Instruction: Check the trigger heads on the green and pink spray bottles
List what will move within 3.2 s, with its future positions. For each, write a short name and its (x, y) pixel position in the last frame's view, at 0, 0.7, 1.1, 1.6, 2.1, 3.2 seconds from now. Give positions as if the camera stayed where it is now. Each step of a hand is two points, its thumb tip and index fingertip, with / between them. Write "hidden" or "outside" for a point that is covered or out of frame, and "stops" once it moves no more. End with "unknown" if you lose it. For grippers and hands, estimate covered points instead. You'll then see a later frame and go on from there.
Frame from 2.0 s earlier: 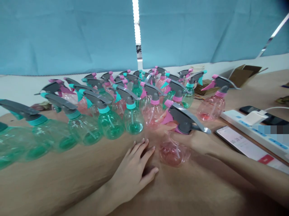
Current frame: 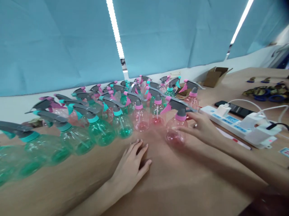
pink spray bottle: (177, 125) (174, 105) (173, 102) stops
pink spray bottle: (192, 100) (192, 100) (192, 100) (192, 100) (192, 99) (158, 137)
left hand: (149, 161)/(148, 147) (177, 145)/(177, 135) (178, 141)/(179, 133) (181, 133)/(186, 129) (182, 130)/(188, 126) (150, 179)/(155, 173)
right hand: (175, 128)/(179, 121) (170, 104)/(175, 99) (170, 103)/(175, 98) (193, 99)/(196, 96) (186, 102)/(189, 101) (156, 144)/(149, 110)

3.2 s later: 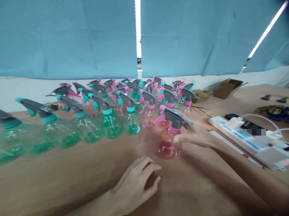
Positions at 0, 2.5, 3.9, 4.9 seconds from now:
pink spray bottle: (171, 136) (167, 131) (167, 128) hidden
left hand: (155, 177)/(162, 172) (150, 170)/(153, 153) stops
right hand: (169, 143)/(164, 109) (157, 125)/(154, 120) (165, 127)/(169, 128) unknown

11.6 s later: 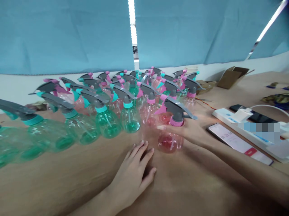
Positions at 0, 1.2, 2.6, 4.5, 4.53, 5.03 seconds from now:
pink spray bottle: (173, 128) (219, 99) (206, 101) stops
green spray bottle: hidden hidden hidden outside outside (135, 155)
left hand: (154, 169)/(154, 151) (191, 157)/(192, 145) (172, 150)/(176, 141) unknown
right hand: (162, 128)/(161, 120) (213, 104)/(214, 98) (181, 142)/(175, 131) outside/(29, 167) outside/(32, 165) (118, 155)/(122, 129)

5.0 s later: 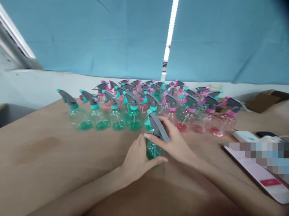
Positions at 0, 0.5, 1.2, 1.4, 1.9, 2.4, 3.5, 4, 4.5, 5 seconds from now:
green spray bottle: (156, 142) (177, 144) (182, 136) (182, 136) (182, 137) (181, 137) stops
left hand: (166, 158)/(155, 138) (180, 164)/(172, 137) (159, 160)/(162, 142) (159, 160)/(163, 141) (159, 160)/(162, 145) stops
right hand: (148, 136)/(150, 122) (172, 134)/(165, 125) (182, 130)/(185, 129) (182, 131)/(187, 130) unknown

